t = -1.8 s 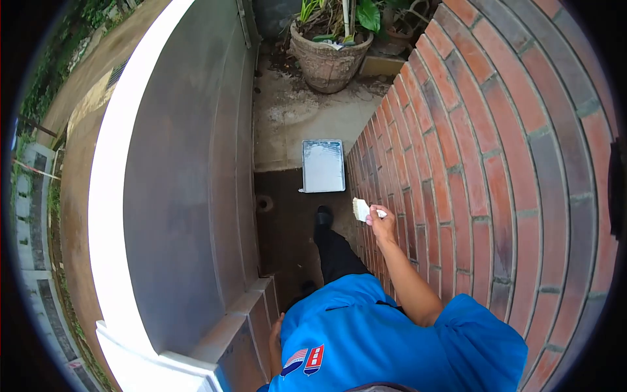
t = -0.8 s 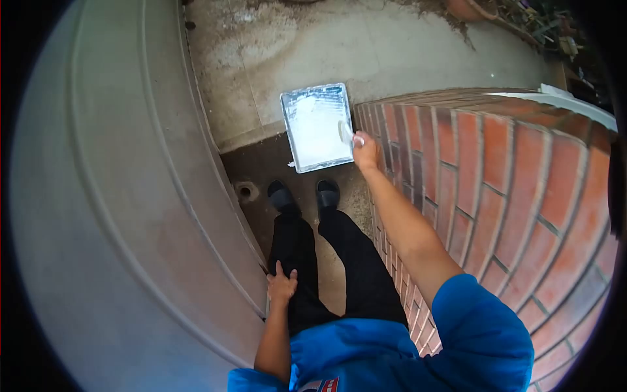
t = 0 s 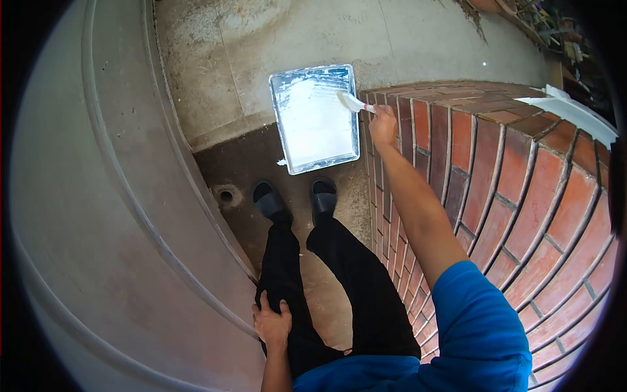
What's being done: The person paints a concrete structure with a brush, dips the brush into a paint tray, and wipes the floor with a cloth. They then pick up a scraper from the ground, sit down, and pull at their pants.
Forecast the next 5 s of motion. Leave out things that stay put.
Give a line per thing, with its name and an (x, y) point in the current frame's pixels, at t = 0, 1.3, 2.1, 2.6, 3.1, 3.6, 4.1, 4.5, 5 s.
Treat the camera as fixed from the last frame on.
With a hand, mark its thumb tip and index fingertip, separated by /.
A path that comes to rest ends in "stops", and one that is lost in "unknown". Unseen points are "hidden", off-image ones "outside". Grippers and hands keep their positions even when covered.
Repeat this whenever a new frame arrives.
white cloth work glove: hidden hidden hidden hidden (268, 220) (290, 227) (273, 168) (281, 158) (274, 166)
left hand: (282, 304)/(262, 293) (285, 300)/(262, 287) (285, 303)/(260, 291) (290, 304)/(267, 294) (287, 258)/(300, 250) (285, 222)/(290, 220) (275, 171)/(271, 169) (283, 164)/(282, 160) (271, 173)/(270, 168)

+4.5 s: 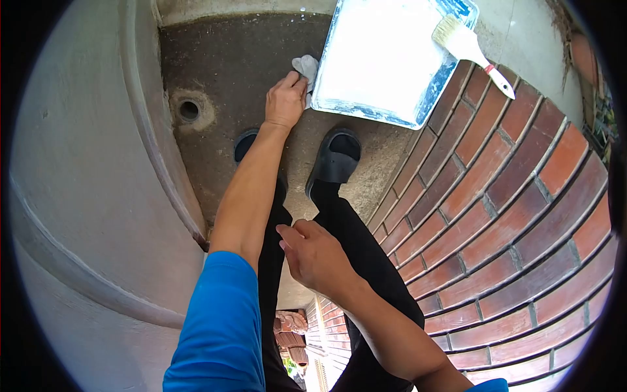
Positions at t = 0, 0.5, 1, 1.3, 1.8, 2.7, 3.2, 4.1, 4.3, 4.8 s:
white cloth work glove: (306, 74) (290, 84) (303, 89) (298, 93) (299, 83) (301, 113) (286, 107) (317, 9) (300, 20) (257, 22)
left hand: (304, 87)/(305, 80) (279, 94)/(279, 84) (294, 103)/(302, 90) (291, 104)/(295, 91) (293, 92)/(295, 82) (297, 124)/(300, 116) (278, 112)/(281, 104) (309, 19)/(312, 11) (289, 19)/(292, 12) (252, 16)/(245, 17)
right hand: (286, 244)/(282, 228) (284, 245)/(281, 228) (287, 254)/(280, 238) (279, 251)/(275, 236) (283, 249)/(280, 233) (285, 249)/(281, 234) (285, 246)/(280, 232) (301, 232)/(297, 214) stops

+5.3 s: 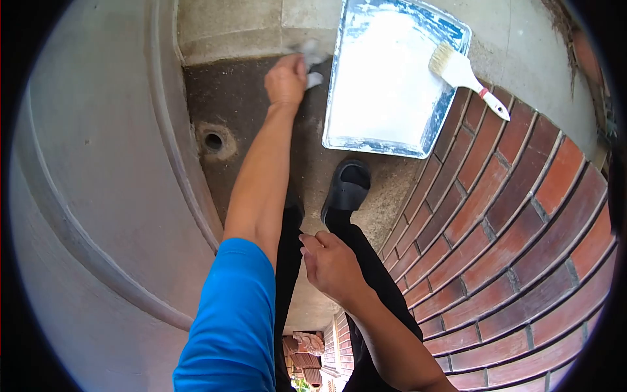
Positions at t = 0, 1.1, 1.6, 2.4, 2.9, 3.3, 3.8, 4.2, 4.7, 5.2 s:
white cloth work glove: (310, 65) (254, 160) (204, 36) outside (215, 18) (229, 74) (284, 96) (296, 145) (305, 195) (391, 224)
left hand: (301, 61)/(299, 56) (241, 152)/(250, 139) (207, 42)/(199, 36) (201, 11)/(206, 7) (220, 31)/(218, 21) (218, 87)/(210, 82) (271, 102)/(267, 93) (286, 140)/(286, 132) (297, 195)/(301, 181) (388, 231)/(385, 217)
right hand: (306, 252)/(303, 239) (334, 290)/(331, 277) (351, 306)/(349, 292) (390, 282)/(392, 259) (376, 280)/(378, 263) (368, 292)/(370, 276) (364, 296)/(365, 281) (351, 299)/(351, 284) (343, 298)/(341, 286) (385, 291)/(388, 282)

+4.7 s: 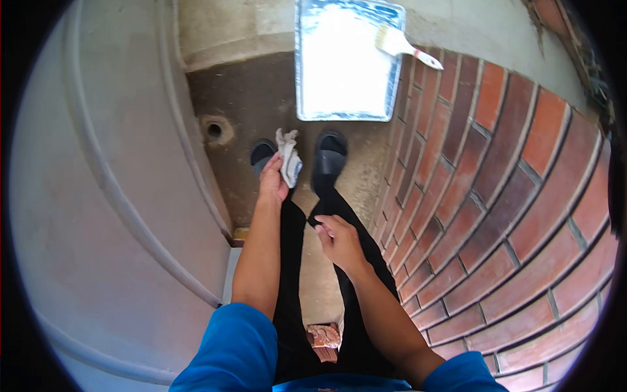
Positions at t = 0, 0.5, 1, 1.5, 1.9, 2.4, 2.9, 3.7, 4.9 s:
white cloth work glove: (289, 158) (363, 179) (362, 186) (285, 157) (277, 159) (279, 114) outside hidden hidden
left hand: (282, 158)/(285, 148) (364, 184)/(360, 173) (359, 190)/(358, 181) (272, 155)/(279, 151) (267, 156)/(268, 154) (268, 112)/(267, 99) unknown
right hand: (321, 228)/(318, 217) (357, 220)/(358, 213) (363, 218)/(366, 209) (415, 81)/(417, 70) (419, 56)/(421, 51) (347, 185)/(350, 175) (469, 267)/(473, 238) unknown

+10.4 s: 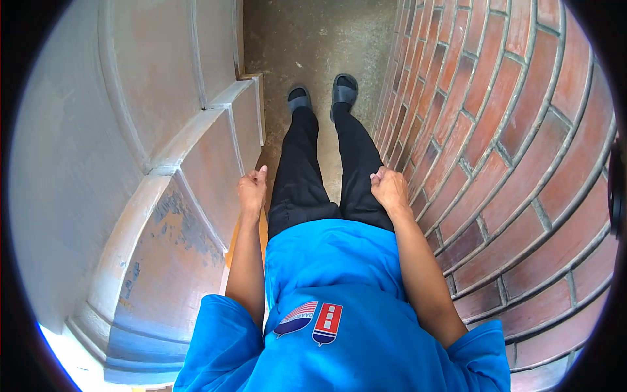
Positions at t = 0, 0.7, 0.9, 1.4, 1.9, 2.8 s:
left hand: (266, 171)/(263, 178) (298, 156)/(298, 148) (298, 156)/(299, 150) (321, 155)/(322, 155) (347, 163)/(349, 164) (340, 153)/(339, 155)
right hand: (375, 177)/(380, 179) (329, 185)/(332, 182) (367, 88)/(374, 79) (367, 95)/(374, 88) (359, 139)/(366, 139) (366, 134)/(369, 132)

